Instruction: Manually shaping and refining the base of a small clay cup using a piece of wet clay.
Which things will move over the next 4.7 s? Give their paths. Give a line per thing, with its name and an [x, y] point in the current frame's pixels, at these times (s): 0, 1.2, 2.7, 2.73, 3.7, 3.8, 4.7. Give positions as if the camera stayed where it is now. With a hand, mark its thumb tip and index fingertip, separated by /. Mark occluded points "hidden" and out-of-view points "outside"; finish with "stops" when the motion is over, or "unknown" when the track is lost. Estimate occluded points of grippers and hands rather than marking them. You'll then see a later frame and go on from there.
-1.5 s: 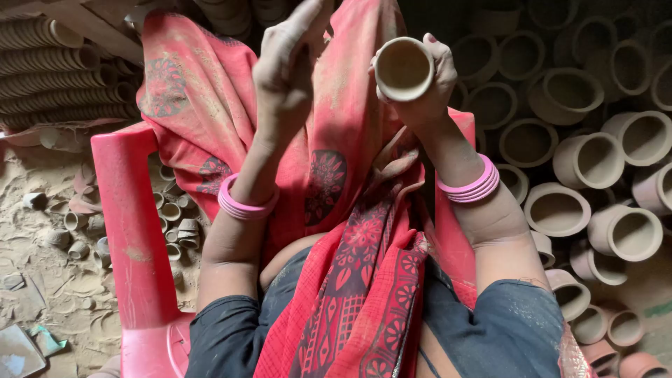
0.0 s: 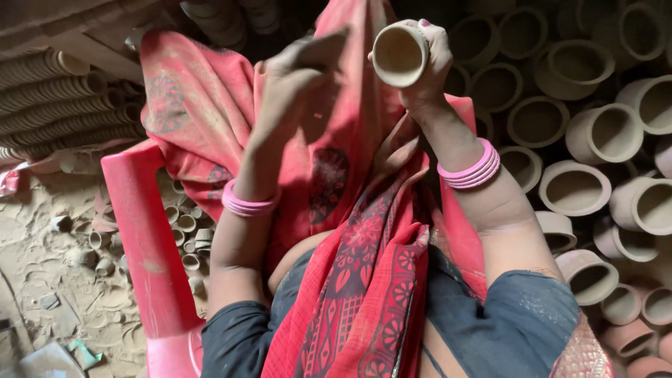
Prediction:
small ribbed clay cup: [400, 56] [392, 54] [399, 50] [397, 54] [413, 50] [405, 44] [400, 71]
flat clay-colored smoothing sheet: [320, 79] [325, 49] [390, 70] [383, 70] [391, 68] [375, 70] [328, 111]
left hand: [321, 75]/[333, 47] [314, 77]/[331, 32] [393, 102]/[407, 60] [391, 101]/[404, 62] [384, 104]/[389, 104] [388, 95]/[394, 78] [393, 120]/[399, 97]
right hand: [399, 38]/[402, 34] [414, 14]/[373, 44] [433, 15]/[396, 24] [430, 9]/[394, 25] [408, 28]/[388, 48] [404, 28]/[384, 47] [403, 13]/[383, 30]

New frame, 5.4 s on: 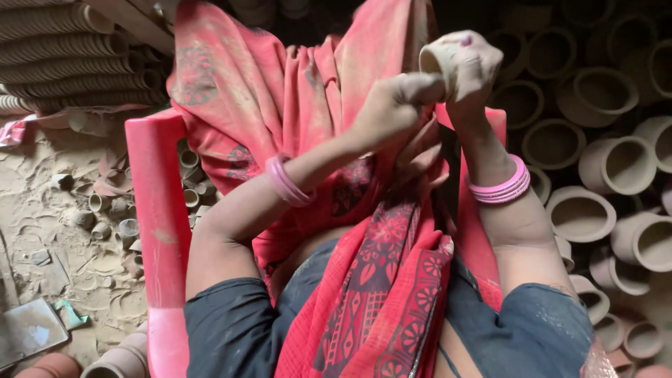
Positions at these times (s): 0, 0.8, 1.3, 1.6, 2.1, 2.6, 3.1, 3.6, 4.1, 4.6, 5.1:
small ribbed clay cup: [439, 69] [447, 80] [422, 87] [430, 89] [454, 67] [456, 63] [431, 51] [430, 68] [421, 89] [424, 87] [421, 83]
flat clay-colored smoothing sheet: [425, 89] [362, 73] [347, 115] [410, 104] [416, 107] [326, 44] [351, 55] [357, 64] [344, 110] [347, 100] [410, 84]
left hand: [422, 109]/[436, 95] [353, 91]/[379, 59] [421, 123]/[421, 91] [428, 128]/[442, 113] [416, 112]/[441, 92] [333, 64]/[340, 43] [347, 71]/[358, 32] [357, 72]/[363, 40] [422, 118]/[420, 87] [417, 106]/[422, 81] [412, 109]/[423, 94]
right hand: [472, 41]/[436, 49] [486, 47]/[435, 58] [460, 62]/[424, 67] [455, 72]/[428, 68] [487, 42]/[449, 45] [489, 38]/[426, 44] [469, 41]/[417, 40] [469, 34]/[416, 56] [445, 58]/[416, 68] [450, 52]/[419, 68] [447, 54]/[425, 75]

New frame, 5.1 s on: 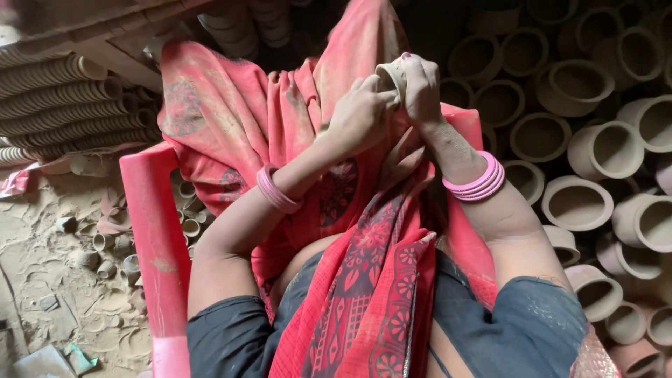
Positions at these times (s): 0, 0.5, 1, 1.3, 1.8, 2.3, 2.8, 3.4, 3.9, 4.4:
flat clay-colored smoothing sheet: [380, 84] [303, 92] [306, 43] [349, 101] [344, 75] [302, 104] [314, 137] [305, 125] [304, 128] [354, 168]
left hand: [385, 107]/[394, 92] [288, 73]/[295, 61] [313, 80]/[306, 28] [405, 99]/[414, 71] [371, 62]/[365, 33] [394, 138]/[407, 105] [357, 82]/[333, 37] [374, 125]/[380, 68] [374, 138]/[376, 74] [335, 85]/[343, 47]
right hand: [413, 52]/[394, 74] [410, 43]/[386, 59] [412, 32]/[378, 64] [422, 49]/[393, 48] [389, 72]/[367, 42] [416, 65]/[413, 50] [367, 91]/[346, 82] [355, 137]/[354, 78] [352, 140]/[353, 82] [365, 95]/[356, 107]

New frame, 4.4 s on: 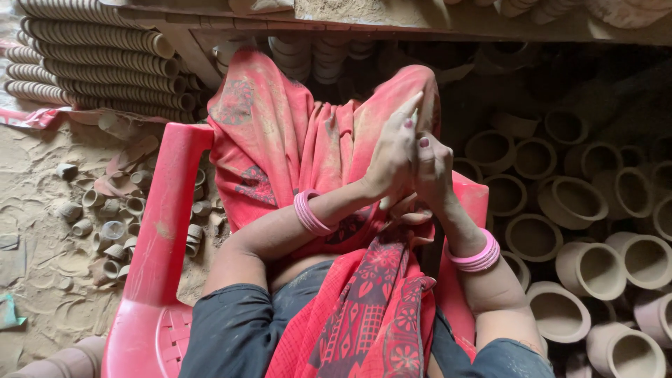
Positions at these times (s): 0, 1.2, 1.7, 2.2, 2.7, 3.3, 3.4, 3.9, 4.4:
small ribbed clay cup: hidden hidden [396, 165] hidden hidden [385, 167] [384, 168] [381, 176] [454, 143]
flat clay-colored smoothing sheet: [393, 195] [381, 146] [395, 149] [371, 138] [392, 181] [394, 135] [390, 135] [390, 138] [374, 131]
left hand: [405, 123]/[419, 99] [445, 196]/[461, 152] [396, 117]/[417, 118] [438, 190]/[455, 143] [396, 113]/[417, 120] [390, 108]/[411, 111] [388, 110]/[414, 122] [388, 111]/[408, 109] [357, 87]/[393, 92]
right hand: [425, 139]/[410, 148] [406, 175]/[394, 148] [399, 154]/[402, 154] [437, 154]/[419, 125] [400, 150]/[397, 141] [397, 153]/[399, 149] [389, 159]/[390, 149] [407, 133]/[399, 127] [482, 126]/[432, 138]

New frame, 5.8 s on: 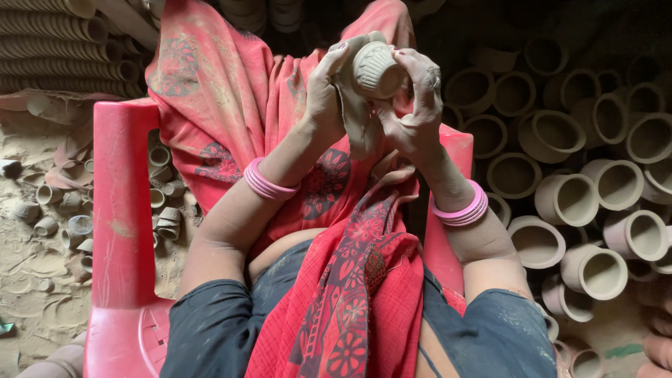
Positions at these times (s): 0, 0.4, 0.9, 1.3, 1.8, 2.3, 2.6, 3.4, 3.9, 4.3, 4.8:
small ribbed clay cup: [378, 70] [387, 67] [371, 82] [394, 73] [411, 68] hidden hidden [384, 91] [385, 84] [406, 78] [407, 93]
flat clay-colored smoothing sheet: [355, 97] [360, 87] [355, 63] [361, 66] [329, 82] [343, 86] [338, 67] [350, 72] [359, 97] [348, 78] [365, 67]
left hand: [341, 44]/[378, 41] [351, 45]/[387, 34] [340, 39]/[372, 35] [347, 46]/[375, 31] [401, 100]/[396, 45] [410, 103]/[402, 48] [375, 62]/[380, 34] [344, 44]/[372, 30] [351, 53]/[386, 41] [390, 96]/[394, 48] [398, 100]/[400, 55]
right hand: [375, 97]/[400, 57] [374, 95]/[408, 55] [356, 117]/[385, 82] [389, 103]/[393, 89] [398, 93]/[400, 80] [402, 109]/[393, 93] [373, 113]/[367, 103] [389, 112]/[388, 98] [378, 113]/[379, 98] [393, 97]/[396, 87] [391, 100]/[393, 82]

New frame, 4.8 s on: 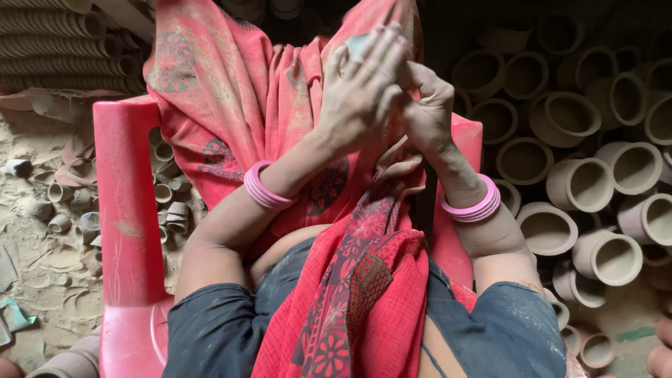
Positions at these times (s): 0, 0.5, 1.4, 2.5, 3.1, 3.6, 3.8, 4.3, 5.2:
small ribbed clay cup: [403, 73] [384, 70] hidden [400, 79] [387, 82] [376, 85] [371, 87] [374, 83] hidden
flat clay-colored smoothing sheet: [357, 48] [354, 55] [353, 45] [372, 51] [362, 67] [378, 53] [348, 65] [353, 87] [328, 66]
left hand: [394, 82]/[393, 33] [362, 50]/[372, 21] [395, 83]/[401, 36] [385, 85]/[391, 46] [394, 93]/[395, 56] [374, 71]/[375, 36] [340, 47]/[362, 54] [340, 48]/[371, 31] [377, 74]/[374, 22]
right hand: [387, 82]/[388, 62] [390, 96]/[387, 75] [398, 93]/[399, 98] [390, 95]/[389, 82] [393, 88]/[390, 81] [389, 94]/[384, 88] [379, 115]/[373, 109] [376, 103]/[377, 80] [373, 116]/[368, 111]

